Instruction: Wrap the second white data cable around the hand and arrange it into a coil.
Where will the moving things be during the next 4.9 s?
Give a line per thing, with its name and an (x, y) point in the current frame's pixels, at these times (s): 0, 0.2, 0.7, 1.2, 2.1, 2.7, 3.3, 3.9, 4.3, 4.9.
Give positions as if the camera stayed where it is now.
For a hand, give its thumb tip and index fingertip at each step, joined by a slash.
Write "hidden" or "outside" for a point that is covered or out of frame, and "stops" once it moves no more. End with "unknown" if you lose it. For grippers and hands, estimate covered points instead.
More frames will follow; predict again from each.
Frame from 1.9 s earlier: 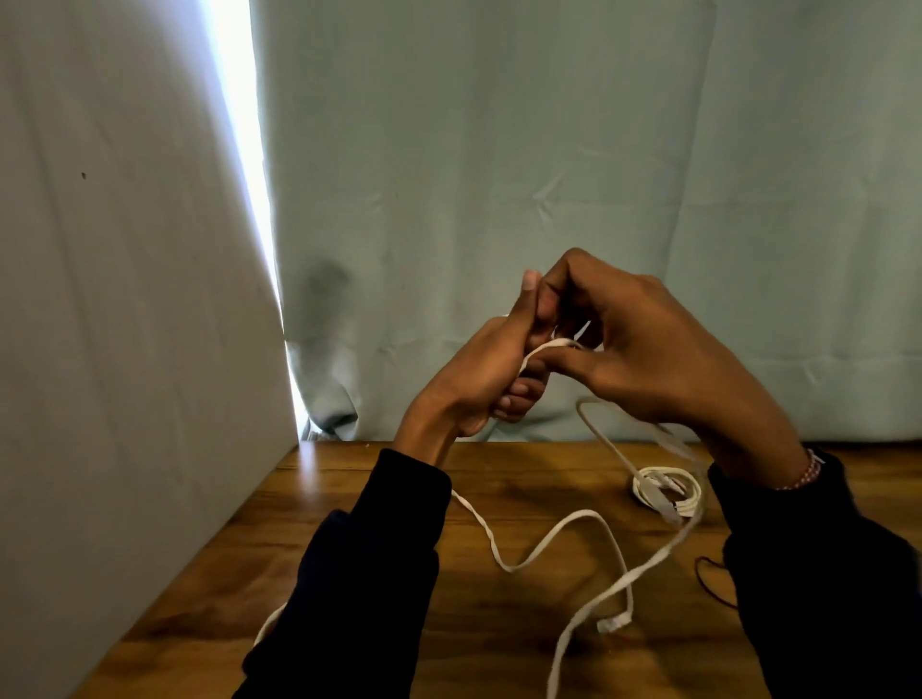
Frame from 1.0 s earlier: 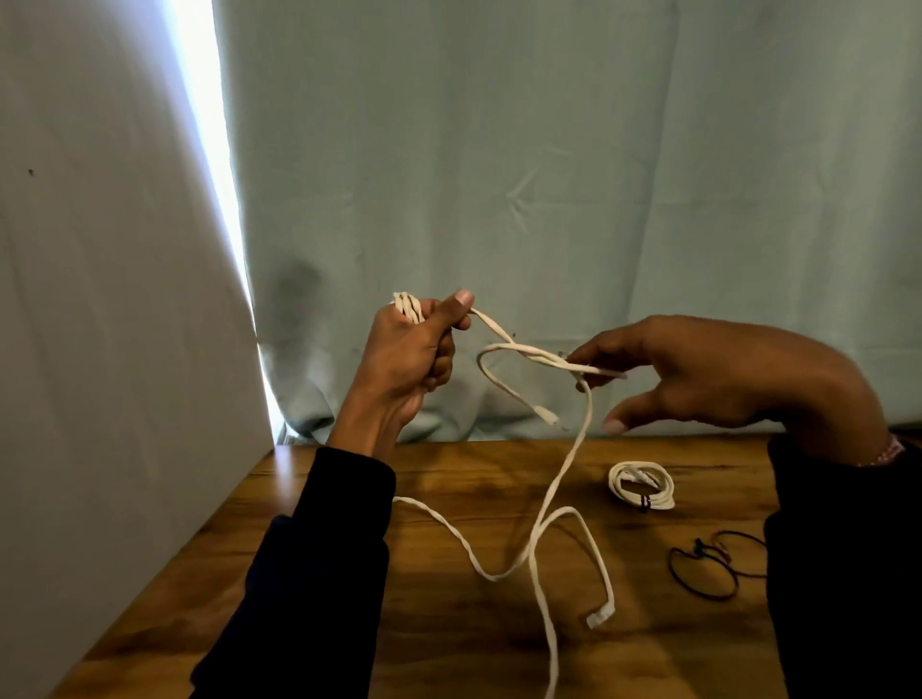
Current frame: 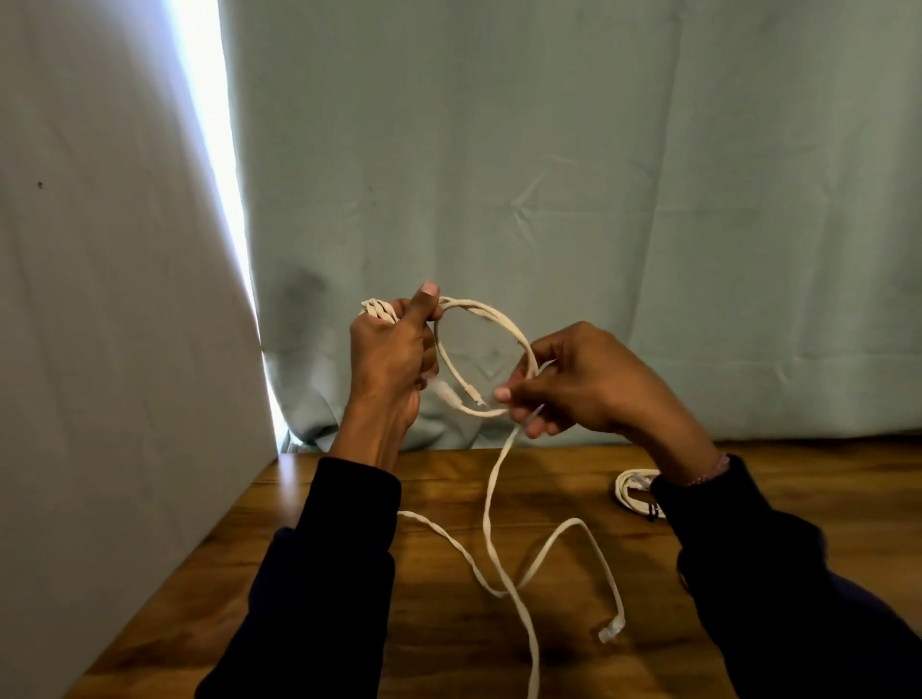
white data cable, wound in loops: (386, 316) (387, 315) (324, 334) (366, 324) (379, 317) (472, 343) (530, 347) (491, 348) (471, 379) (457, 361)
long uncoiled white data cable: (504, 576) (517, 580) (551, 565) (530, 578) (518, 605) stops
left hand: (431, 285)/(443, 315) (433, 287)/(440, 316) (346, 297)/(371, 316) (391, 289)/(417, 309) (413, 284)/(432, 310) (446, 269)/(512, 354) (569, 324)/(530, 389) (523, 296)/(501, 350) (454, 291)/(450, 328) (438, 291)/(449, 329)
right hand: (497, 390)/(506, 389) (491, 403)/(522, 401) (550, 365)/(544, 372) (503, 397)/(497, 398) (528, 370)/(545, 382) (533, 305)/(527, 299) (574, 287)/(572, 266) (533, 408)/(526, 415) (481, 453)/(478, 379) (472, 388)/(476, 430)

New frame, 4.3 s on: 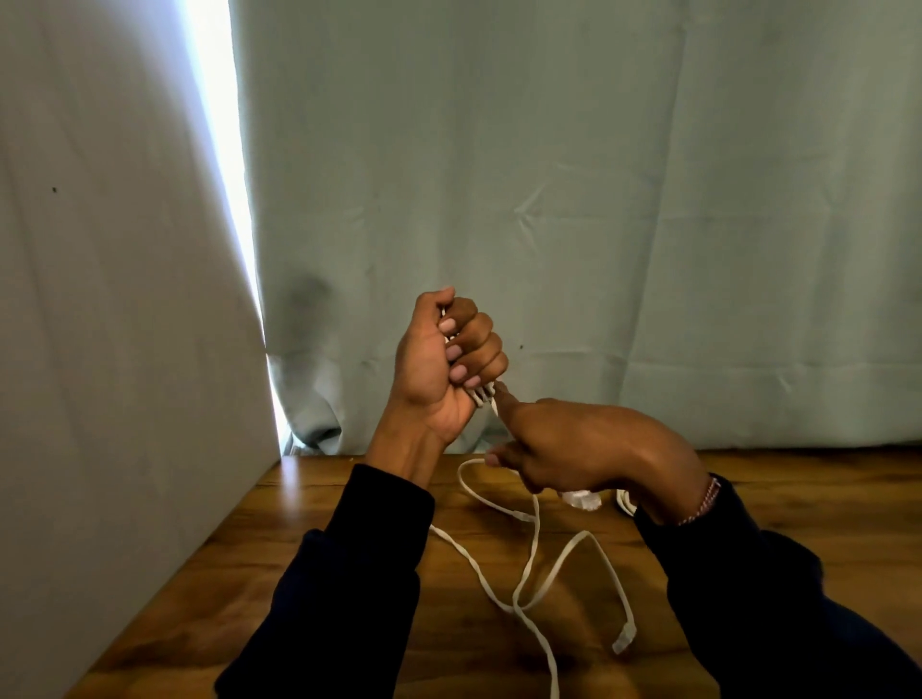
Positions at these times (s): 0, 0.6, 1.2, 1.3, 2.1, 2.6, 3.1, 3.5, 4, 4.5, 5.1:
white data cable, wound in loops: (473, 383) (459, 366) (505, 372) (510, 367) (504, 349) (546, 404) (522, 367) (518, 353) (518, 356) (515, 350) (507, 397)
left hand: (457, 296)/(452, 334) (441, 297)/(452, 334) (506, 301)/(554, 363) (510, 297)/(573, 359) (562, 354)/(547, 380) (571, 367)/(557, 403) (547, 329)/(537, 362) (508, 301)/(530, 330) (503, 295)/(514, 340) (505, 305)/(523, 322) (520, 347)/(523, 367)
right hand: (482, 458)/(480, 384) (474, 393)/(477, 435) (501, 337)/(497, 348) (506, 325)/(502, 340) (506, 325)/(536, 300) (519, 322)/(504, 327) (538, 305)/(534, 313) (549, 290)/(534, 281) (546, 284)/(513, 321) (536, 310)/(510, 293) (494, 438)/(490, 327)

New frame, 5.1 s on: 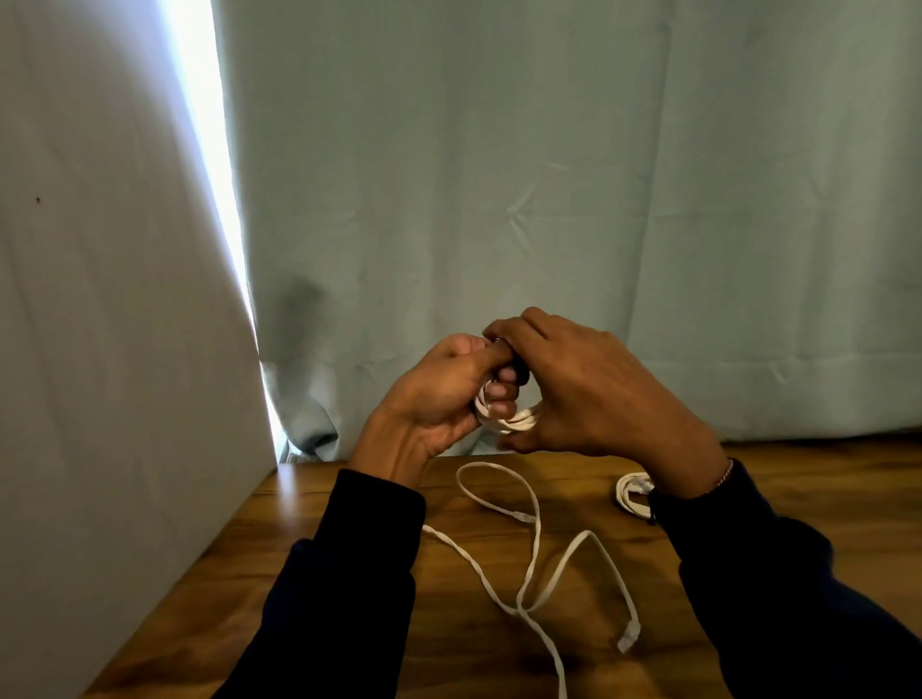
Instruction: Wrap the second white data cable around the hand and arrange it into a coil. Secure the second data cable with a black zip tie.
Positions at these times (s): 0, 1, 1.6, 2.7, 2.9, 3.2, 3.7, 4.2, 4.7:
white data cable, wound in loops: (504, 399) (513, 382) (514, 377) (537, 353) (575, 378) (643, 429) (678, 493) (661, 482) (626, 449)
black zip tie: hidden hidden hidden (749, 562) (749, 562) (749, 562) (749, 562) (752, 577) (736, 482)
black zip tie: (697, 582) (697, 582) (697, 582) (697, 582) (697, 582) (697, 582) (697, 582) (681, 572) (671, 569)
left hand: (516, 348)/(520, 369) (502, 312)/(518, 356) (499, 318)/(526, 350) (507, 315)/(521, 348) (545, 339)/(559, 371) (611, 384)/(627, 419) (642, 444)/(658, 480) (630, 434)/(644, 470) (594, 404)/(611, 437)
right hand: (493, 440)/(486, 329) (521, 340)/(497, 308) (529, 333)/(504, 310) (589, 318)/(575, 293) (628, 338)/(612, 317) (703, 403)/(688, 386) (758, 538)/(735, 520) (753, 553)/(731, 548) (743, 449)/(725, 450)

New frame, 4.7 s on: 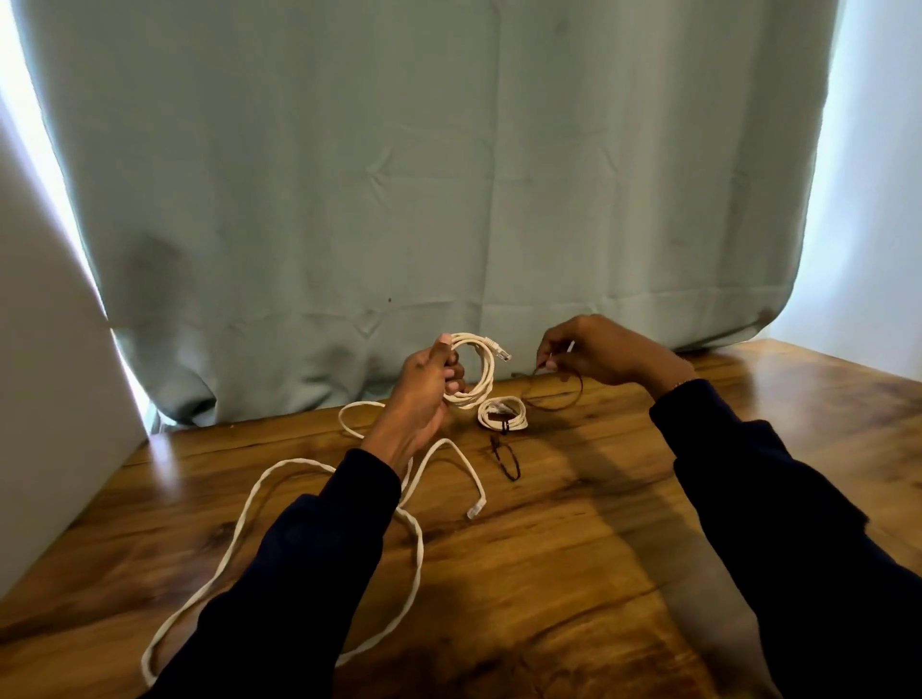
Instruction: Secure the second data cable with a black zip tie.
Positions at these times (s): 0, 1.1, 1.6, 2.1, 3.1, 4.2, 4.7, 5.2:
white data cable, wound in loops: (470, 370) (387, 323) (367, 319) (363, 319) (381, 323) (371, 346) (367, 340) (362, 321)
black zip tie: (553, 389) (402, 322) (396, 323) (396, 314) (390, 290) (377, 320) (355, 304) (370, 302)
black zip tie: (506, 455) (489, 474) stops
left hand: (445, 338)/(458, 362) (369, 287)/(393, 299) (365, 295)/(371, 306) (361, 291)/(373, 303) (367, 285)/(390, 297) (345, 300)/(355, 294) (335, 290)/(348, 299) (343, 266)/(354, 270)
right hand: (555, 363)/(543, 365) (414, 292)/(405, 289) (380, 272)/(390, 261) (383, 303)/(382, 288) (390, 314)/(403, 302) (366, 295)/(347, 284) (350, 289)/(347, 268) (373, 257)/(361, 226)

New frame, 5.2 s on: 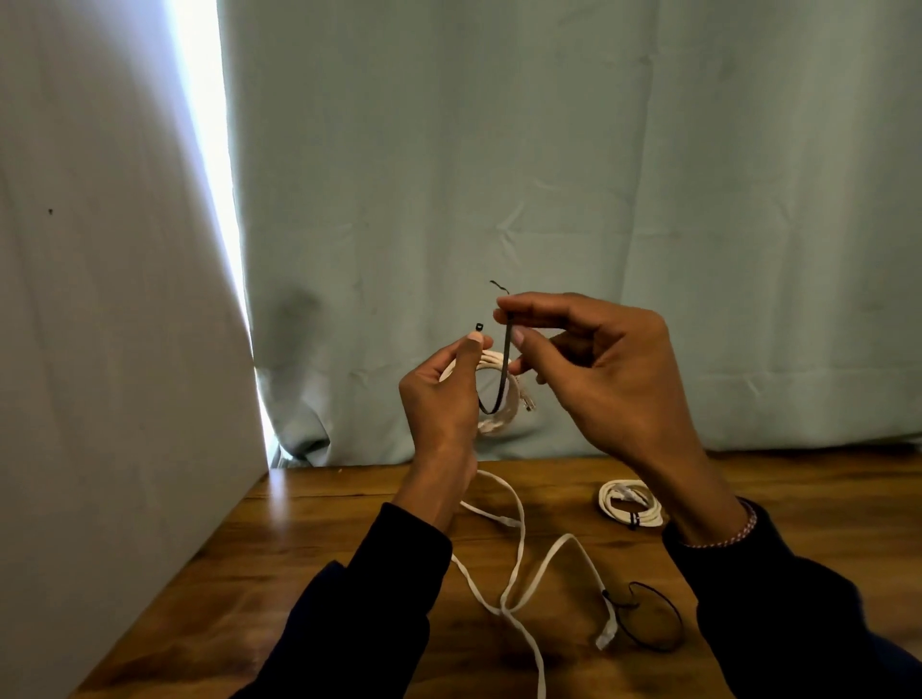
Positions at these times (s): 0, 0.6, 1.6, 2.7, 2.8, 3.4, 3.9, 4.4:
white data cable, wound in loops: (490, 391) (492, 379) (502, 380) (526, 412) (523, 409) (520, 411) (525, 413) (529, 411)
black zip tie: (503, 372) (503, 374) (518, 383) (512, 390) (508, 389) (538, 349) (561, 334) (557, 345)
left hand: (476, 329)/(487, 335) (480, 318)/(486, 317) (494, 326)/(493, 312) (533, 347)/(556, 351) (528, 345)/(549, 347) (525, 355)/(543, 352) (525, 354)/(544, 355) (523, 344)/(548, 366)
right hand: (520, 328)/(509, 293) (516, 352)/(509, 327) (528, 341)/(517, 316) (578, 301)/(572, 308) (592, 291)/(581, 303) (610, 290)/(595, 303) (588, 298)/(577, 311) (570, 314)/(569, 328)

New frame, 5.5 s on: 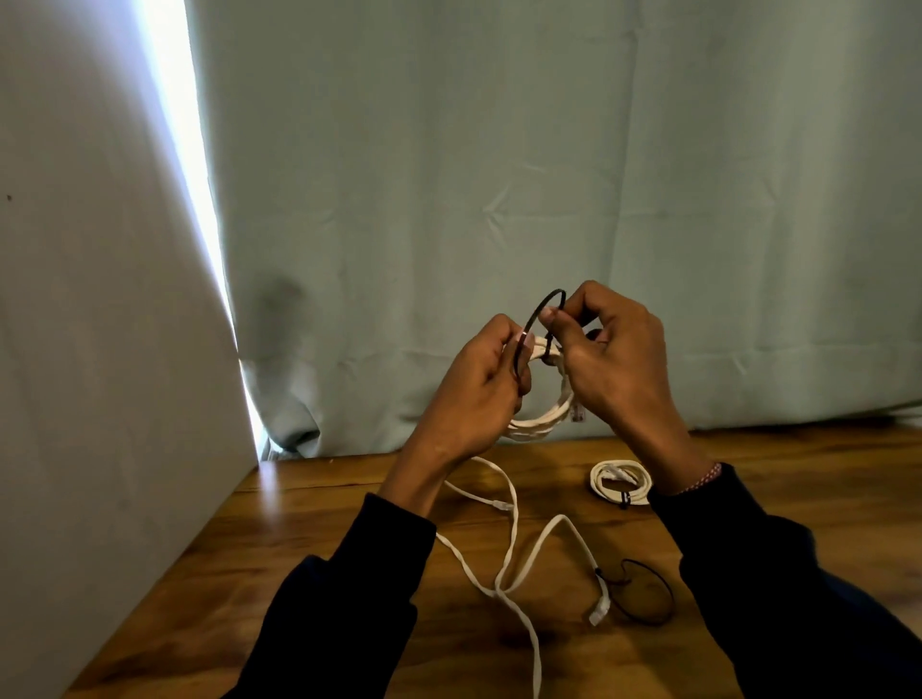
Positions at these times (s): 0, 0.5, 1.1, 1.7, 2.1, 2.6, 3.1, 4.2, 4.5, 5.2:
white data cable, wound in loops: (543, 391) (539, 382) (532, 378) (541, 385) (523, 383) (513, 368) (496, 367) (520, 377) (510, 367) (512, 374)
black zip tie: (543, 306) (553, 330) (546, 325) (547, 309) (525, 317) (555, 357) (536, 369) (522, 385) (527, 344) (542, 330)
left hand: (531, 330)/(533, 357) (539, 343)/(542, 342) (531, 335)/(533, 328) (543, 349)/(539, 342) (525, 343)/(518, 341) (502, 323)/(512, 328) (496, 320)/(500, 330) (528, 338)/(527, 329) (515, 331)/(516, 325) (519, 338)/(520, 335)
right hand: (547, 303)/(556, 322) (542, 301)/(543, 316) (543, 295)/(554, 313) (548, 297)/(549, 318) (529, 308)/(534, 321) (518, 326)/(520, 314) (512, 344)/(507, 329) (531, 345)/(522, 319) (521, 344)/(517, 293) (539, 313)/(537, 300)

